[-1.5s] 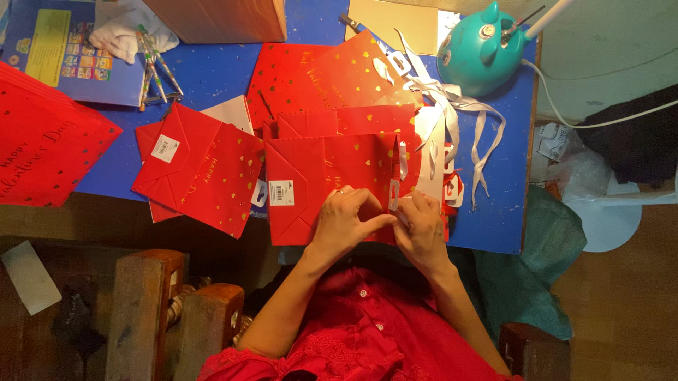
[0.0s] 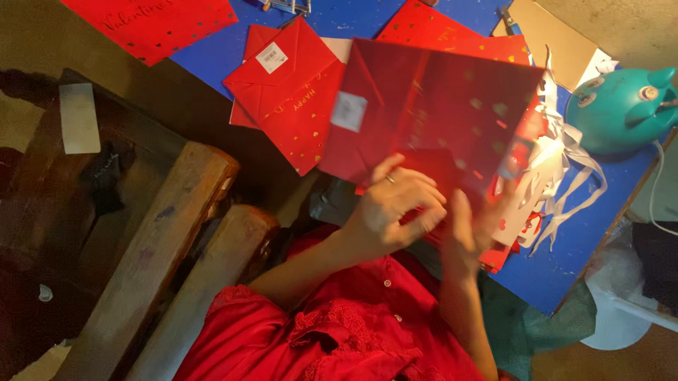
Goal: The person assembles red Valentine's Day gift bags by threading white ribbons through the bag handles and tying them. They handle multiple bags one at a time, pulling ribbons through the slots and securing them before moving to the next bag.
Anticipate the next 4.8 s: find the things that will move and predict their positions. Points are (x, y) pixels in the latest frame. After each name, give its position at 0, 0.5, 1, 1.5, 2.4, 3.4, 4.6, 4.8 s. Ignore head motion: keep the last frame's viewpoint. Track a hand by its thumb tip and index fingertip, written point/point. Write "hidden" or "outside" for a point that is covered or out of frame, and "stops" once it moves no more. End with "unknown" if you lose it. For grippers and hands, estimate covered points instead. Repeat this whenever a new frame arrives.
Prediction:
red Valentine's gift bag: (426, 122) (313, 68) stops
red Valentine's gift bag: (442, 114) (442, 114) (415, 150) (407, 177) (411, 169) stops
white ribbon: hidden (502, 177) (473, 189) (445, 200) (440, 199) (437, 186) (443, 196) (437, 197)
left hand: (439, 216)/(434, 209) (394, 181)/(396, 166) (490, 172)/(506, 152) (433, 204)/(447, 186) (437, 187)/(439, 182) (452, 192)/(451, 173) (456, 206)/(459, 190) (451, 201)/(450, 193)
right hand: (458, 194)/(511, 167) (411, 190)/(415, 165) (469, 205)/(495, 182) (459, 209)/(476, 185) (462, 213)/(456, 215) (456, 214)/(448, 209) (458, 212)/(456, 209) (452, 210)/(452, 209)

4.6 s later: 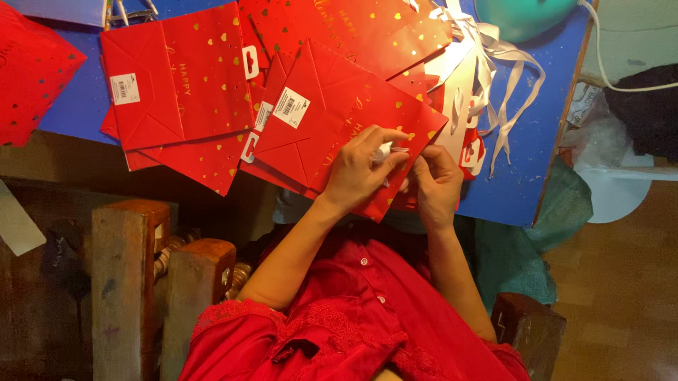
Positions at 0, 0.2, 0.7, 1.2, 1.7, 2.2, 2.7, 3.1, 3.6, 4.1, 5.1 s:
white ribbon: (383, 151) (381, 153) (381, 156) (348, 157) (283, 153) (282, 158) (281, 169) (352, 179) (387, 182) (408, 181) (395, 195)
left hand: (403, 155)/(398, 138) (398, 150)/(394, 143) (402, 153)/(400, 144) (359, 125)/(356, 117) (393, 179)/(384, 172) (396, 189)/(382, 180) (387, 169)/(372, 170) (387, 165)/(372, 170) (385, 162)/(369, 168) (391, 189)/(377, 180) (383, 184)/(369, 182)
right hand: (414, 156)/(412, 153) (408, 156)/(408, 154) (412, 156)/(409, 156) (414, 159)/(411, 150) (419, 166)/(412, 153) (405, 187)/(401, 165) (380, 192)/(384, 179) (416, 179)/(416, 169) (401, 177)/(403, 173) (399, 179)/(402, 174) (385, 190)/(389, 180)

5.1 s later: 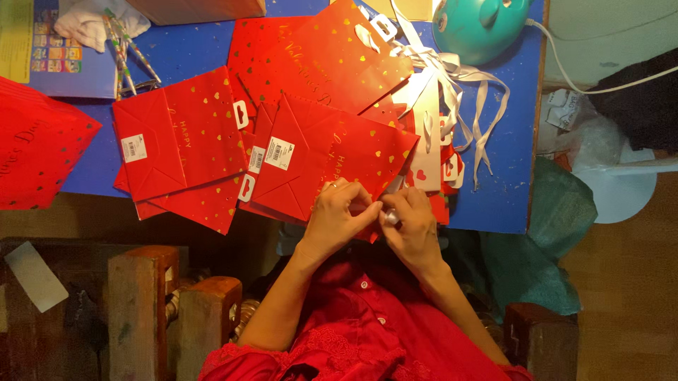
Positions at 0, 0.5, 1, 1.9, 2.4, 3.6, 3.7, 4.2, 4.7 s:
red Valentine's gift bag: (334, 165) (333, 165) (334, 165) (334, 166) (331, 168) (322, 170) (319, 170) (347, 163) (431, 157)
red Valentine's gift bag: (258, 153) (258, 153) (258, 153) (258, 153) (258, 153) (258, 153) (258, 153) (329, 219) (341, 146)
white ribbon: (391, 216) (388, 213) (390, 212) (394, 213) (389, 213) (448, 53) (448, 53) hidden hidden
left hand: (378, 206)/(364, 206) (378, 205)/(363, 206) (378, 210)/(366, 206) (369, 209)/(376, 197) (366, 218)/(370, 208) (361, 202)/(361, 188) (356, 198)/(357, 182) (347, 314)/(325, 311) (399, 197)/(397, 184)
right hand: (382, 213)/(384, 203) (383, 214)/(386, 199) (384, 218)/(391, 196) (388, 212)/(389, 205) (388, 217)/(386, 206) (441, 157)/(427, 142) (412, 194)/(389, 183) (419, 179)/(424, 169) (423, 171)/(418, 170)

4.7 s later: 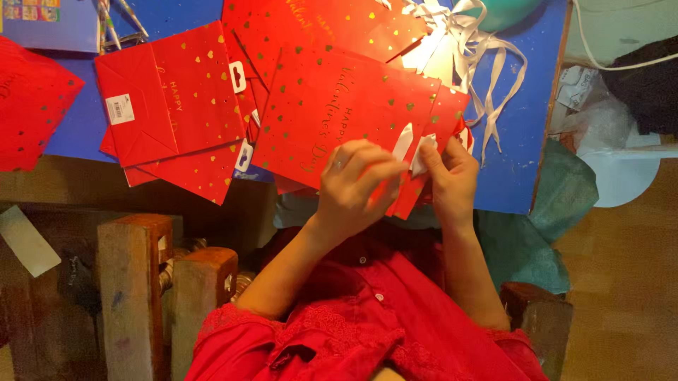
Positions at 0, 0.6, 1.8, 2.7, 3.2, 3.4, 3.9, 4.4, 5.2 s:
red Valentine's gift bag: (436, 132) (521, 112) (361, 118) stops
red Valentine's gift bag: (344, 116) (315, 101) (266, 84) stops
white ribbon: (423, 155) (550, 194) (408, 156) (398, 160) (387, 146) (388, 148) (375, 143) (366, 150) (361, 164)
left hand: (402, 173)/(401, 159) (376, 146)/(370, 117) (396, 166)/(398, 166) (392, 167)/(396, 167) (388, 155)/(384, 143) (409, 163)/(401, 130) (407, 158)/(395, 127) (406, 155)/(398, 127) (411, 145)/(408, 140)
right hand: (427, 147)/(422, 147) (572, 195)/(559, 180) (424, 153)/(430, 128) (425, 161)/(417, 154) (426, 156)/(416, 150) (427, 157)/(418, 143) (425, 158)/(419, 142) (424, 157)/(415, 148) (421, 154)/(415, 147)

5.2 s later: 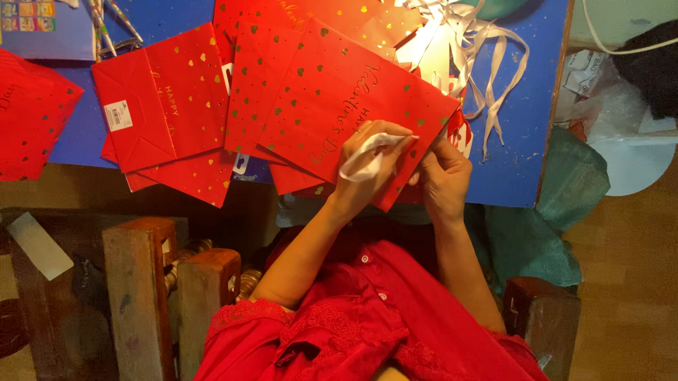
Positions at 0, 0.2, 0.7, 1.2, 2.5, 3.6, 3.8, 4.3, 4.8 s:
red Valentine's gift bag: (358, 112) (358, 113) (363, 114) (364, 116) (357, 109) (345, 96) (345, 99) stops
white ribbon: (360, 161) (356, 161) (358, 164) (318, 142) (387, 166) (378, 164) (372, 162) (387, 160) (383, 152)
left hand: (410, 139)/(407, 135) (402, 140)/(402, 137) (409, 145)/(407, 141) (336, 112)/(303, 86) (395, 192)/(393, 169) (390, 183)/(380, 157) (392, 189)/(378, 150) (386, 185)/(364, 162) (384, 187)/(365, 165)
right hand: (423, 148)/(416, 141) (420, 147)/(415, 142) (433, 145)/(425, 135) (436, 140)/(425, 135) (407, 181)/(411, 172) (435, 171)/(447, 156) (406, 178)/(414, 159) (429, 161)/(434, 158) (409, 177)/(413, 167)

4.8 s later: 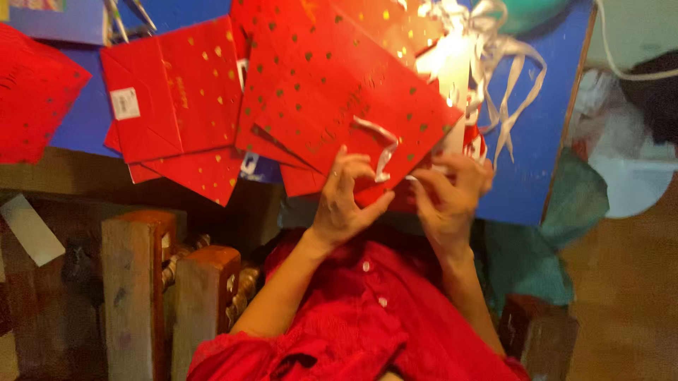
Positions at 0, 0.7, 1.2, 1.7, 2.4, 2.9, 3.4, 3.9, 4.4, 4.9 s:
red Valentine's gift bag: (358, 105) (359, 104) (359, 104) (358, 106) (357, 107) (358, 108) (358, 107) (358, 100) (380, 112) (250, 88)
white ribbon: (390, 157) (389, 172) (423, 182) (466, 187) (469, 183) (469, 183) (478, 185) (523, 45) hidden hidden
left hand: (389, 193)/(372, 170) (390, 192)/(375, 178) (389, 192)/(375, 186) (388, 191)/(376, 182) (383, 172)/(381, 162) (377, 177)/(381, 170) (394, 187)/(390, 161) (383, 175)/(383, 152) (381, 167)/(392, 160) (344, 182)/(346, 181)
right hand: (415, 184)/(420, 175) (415, 181)/(421, 176) (400, 185)/(406, 180) (394, 184)/(400, 177) (405, 181)/(408, 176) (407, 186)/(406, 172) (416, 188)/(411, 169) (520, 73)/(548, 38) (399, 185)/(433, 138) (337, 158)/(345, 102)

